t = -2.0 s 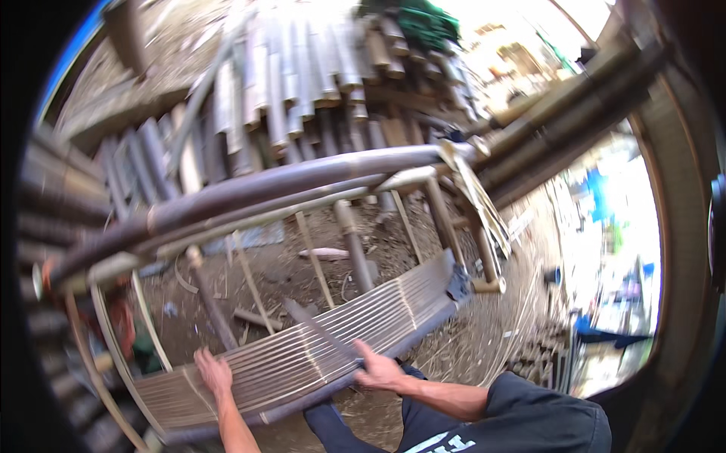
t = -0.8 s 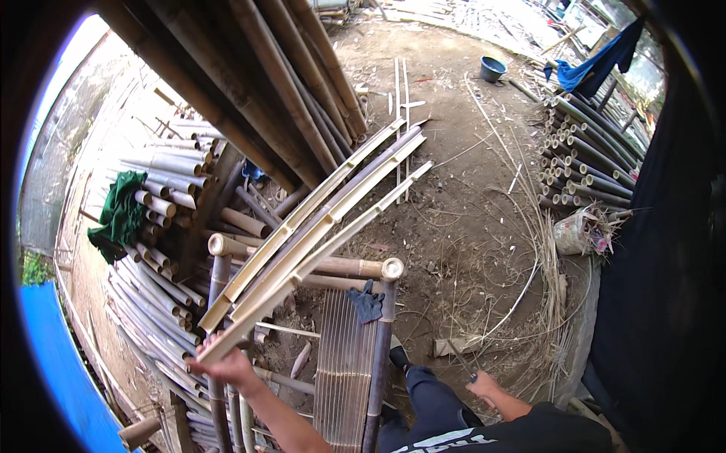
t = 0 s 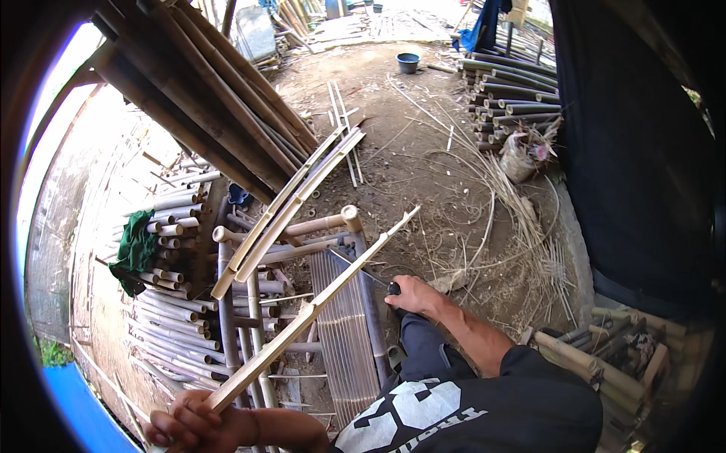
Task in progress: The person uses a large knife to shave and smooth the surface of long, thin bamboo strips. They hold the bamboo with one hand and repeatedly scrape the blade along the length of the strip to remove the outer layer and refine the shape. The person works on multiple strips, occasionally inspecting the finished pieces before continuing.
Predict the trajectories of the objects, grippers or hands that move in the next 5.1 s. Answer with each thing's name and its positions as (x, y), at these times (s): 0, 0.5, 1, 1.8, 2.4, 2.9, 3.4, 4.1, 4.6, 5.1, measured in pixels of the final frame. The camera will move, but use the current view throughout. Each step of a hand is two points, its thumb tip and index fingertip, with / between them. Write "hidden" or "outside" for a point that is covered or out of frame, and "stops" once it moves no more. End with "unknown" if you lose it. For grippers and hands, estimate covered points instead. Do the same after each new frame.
large machete knife: (372, 275) (461, 330) (640, 344) (638, 374) (648, 360) (655, 338) (609, 316) (615, 224) (510, 224) (550, 269)
long dark-skinned bamboo strip: (318, 304) (511, 344) (624, 346) (627, 375) (633, 369) (649, 345) (622, 316) (573, 226) (575, 170) (548, 230)
thin pale bamboo strip: hidden hidden hidden hidden hidden hidden hidden hidden (653, 126) (583, 199)
left hand: outside/(174, 440) (413, 385)/(443, 316) (634, 341)/(661, 335) (622, 368)/(642, 362) (647, 365)/(661, 350) unknown
right hand: (388, 300)/(397, 289) (459, 347)/(465, 349) (612, 401)/(617, 381) (610, 419)/(621, 398) (626, 401)/(624, 389) (646, 362)/(636, 356) (600, 345)/(595, 337) (608, 249)/(608, 248) (500, 246)/(506, 252) (542, 287)/(550, 294)

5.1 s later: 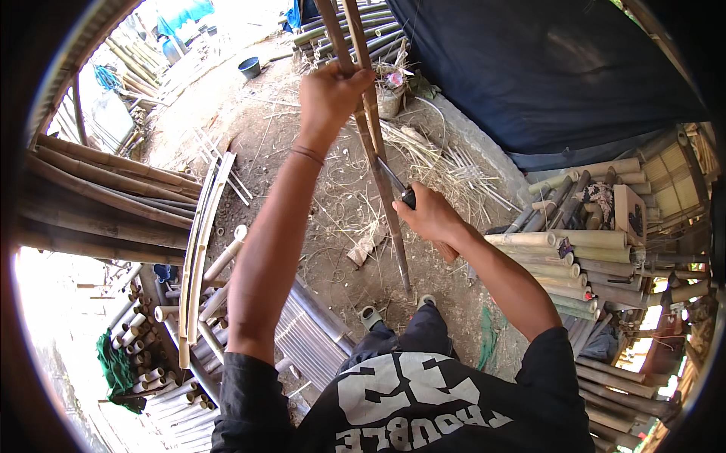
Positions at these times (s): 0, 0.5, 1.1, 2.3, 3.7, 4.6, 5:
large machete knife: (395, 181) (379, 163) (391, 261) (393, 289) (428, 221) (307, 252) (307, 216)
long dark-skinned bamboo strip: (369, 147) (362, 135) (331, 175) (350, 251) (318, 422) (303, 361) (310, 297)
thin pale bamboo strip: (370, 96) (358, 95) (274, 217) (319, 298) (333, 428) (284, 370) (284, 370)
left hand: (370, 74)/(365, 75) (368, 61)/(362, 66) (367, 203)/(361, 197) (313, 246)/(312, 252) outside (303, 438)/(305, 437) (351, 372)/(326, 360)
right hand: (394, 203)/(414, 204) (377, 178)/(389, 182) (395, 276)/(399, 271) (393, 304)/(397, 306) (424, 230)/(429, 227) (297, 276)/(294, 279) (299, 244)/(304, 253)

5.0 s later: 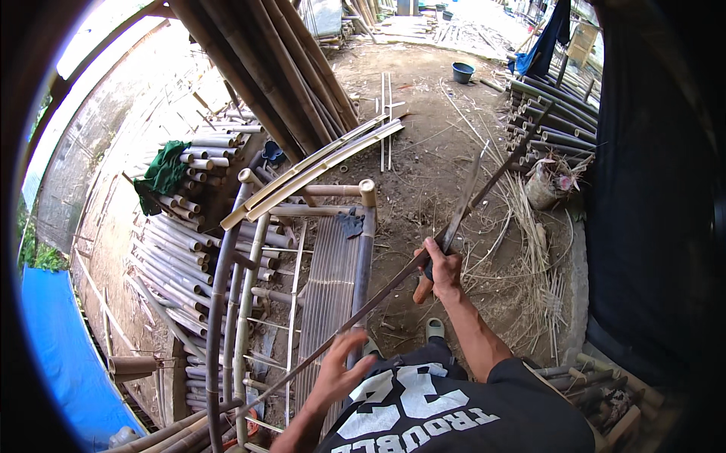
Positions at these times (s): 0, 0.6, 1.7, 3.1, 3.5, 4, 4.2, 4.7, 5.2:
large machete knife: (453, 226) (469, 192) (485, 179) (462, 219) (481, 206) (469, 227) (499, 178) (562, 140) (564, 157)
long dark-skinned bamboo strip: (397, 281) (450, 196) (461, 221) (465, 206) (476, 216) (484, 222) (485, 225) (483, 275) (483, 261)
left hand: (372, 358)/(360, 333) (440, 261)/(439, 257) (431, 302)/(430, 291) (443, 262)/(446, 253) (455, 278)/(456, 264) (456, 298)/(457, 282) (454, 304)/(455, 289) (410, 373)/(418, 365) (411, 376)/(418, 372)
right hand: (429, 239)/(424, 248) (481, 221)/(488, 216) (496, 213)/(495, 222) (481, 235)/(492, 236) (500, 228)/(499, 223) (503, 232)/(503, 232) (514, 216)/(512, 222) (570, 165)/(565, 174) (569, 174)/(562, 181)

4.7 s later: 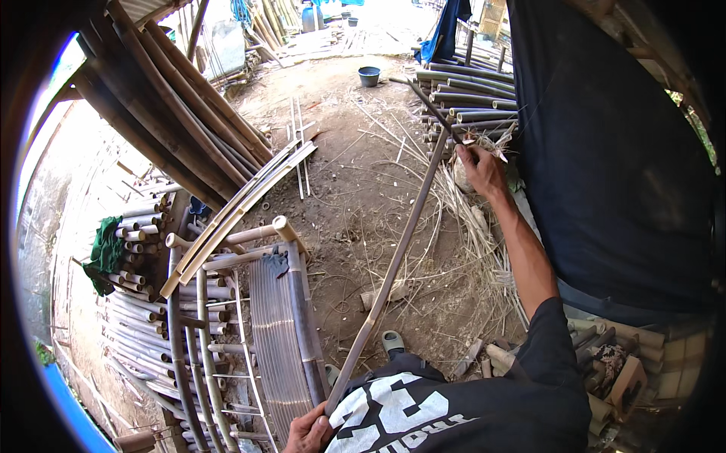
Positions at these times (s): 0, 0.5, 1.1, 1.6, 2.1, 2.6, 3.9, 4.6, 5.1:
large machete knife: (445, 125) (453, 142) (468, 184) (383, 224) (379, 208) (316, 271) (406, 141) (420, 128) (328, 260)
long dark-skinned bamboo strip: (380, 300) (384, 282) (264, 222) (290, 328) (340, 251) (321, 242) (370, 246) (342, 253) (336, 266)
left hand: (324, 413)/(333, 403) (333, 413)/(342, 407) (300, 318)/(286, 301) (338, 284)/(329, 267) (318, 355)/(327, 353) (323, 335)/(331, 342) (320, 411)/(318, 421) (335, 383)/(329, 375) (359, 348)/(344, 334)
right hand: (457, 151)/(461, 160) (460, 161)/(461, 167) (457, 194)/(464, 199) (358, 243)/(353, 255) (359, 197)/(366, 209) (340, 293)/(362, 280) (426, 159)/(444, 162) (442, 164)/(453, 169) (355, 293)/(374, 289)

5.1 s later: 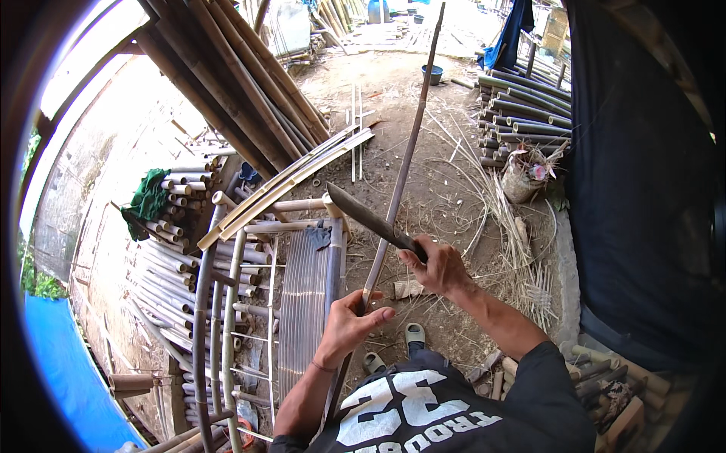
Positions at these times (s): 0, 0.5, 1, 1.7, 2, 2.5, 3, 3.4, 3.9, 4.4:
large machete knife: (380, 226) (366, 249) (440, 131) (356, 240) (347, 267) (368, 217) (397, 178) (440, 137) (462, 114) (459, 115)
long dark-skinned bamboo strip: (387, 232) (381, 217) (416, 219) (370, 211) (369, 217) (376, 223) (388, 239) (409, 240) stops
left hand: (394, 313)/(379, 301) (386, 332)/(373, 316) (357, 388)/(362, 383) (358, 269)/(371, 257) (356, 283)/(367, 270) (360, 296)/(370, 282) (365, 316)/(376, 303) (360, 360)/(374, 353) (330, 389)/(353, 402) (350, 356)/(362, 368)
right hand: (399, 261)/(416, 263) (395, 263)/(413, 253) (457, 174)/(450, 180) (386, 258)/(404, 246) (376, 282)/(395, 265) (386, 264)/(405, 256) (410, 223)/(426, 227) (457, 172)/(469, 178) (480, 145)/(489, 150) (463, 166)/(478, 169)

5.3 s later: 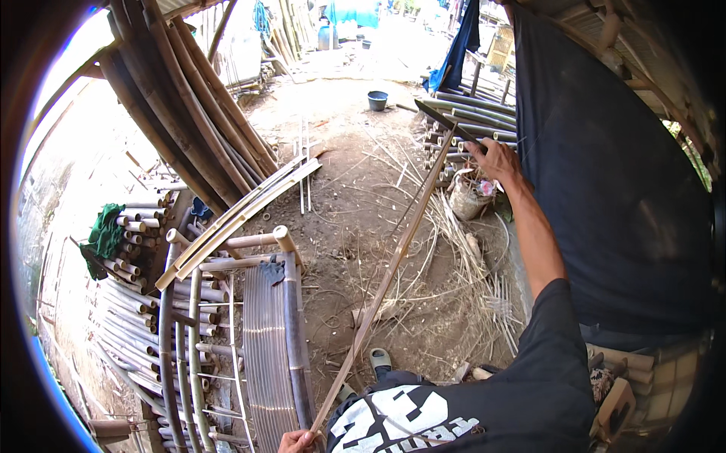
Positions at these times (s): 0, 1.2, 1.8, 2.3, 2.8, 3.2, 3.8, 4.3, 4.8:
large machete knife: (456, 129) (362, 263) (349, 287) (358, 256) (385, 210) (386, 214) (380, 239) (397, 218) (405, 211)
long dark-skinned bamboo strip: (383, 289) (373, 237) (368, 248) (366, 252) (367, 263) (365, 275) (358, 288) (362, 289) (358, 299)
left hand: (309, 430)/(319, 435) (364, 288)/(368, 293) (350, 306)/(353, 306) (340, 326)/(342, 320) (329, 352)/(333, 345) (321, 371)/(323, 364) (302, 399)/(304, 391) (301, 407)/(301, 402) (299, 417)/(298, 416)
right hand: (468, 145)/(483, 151) (381, 281)/(395, 277) (371, 292)/(389, 288) (379, 270)/(395, 270) (397, 246)/(411, 251) (411, 226)/(422, 236) (406, 244)/(419, 249) (404, 246)/(413, 253) (413, 234)/(423, 240)

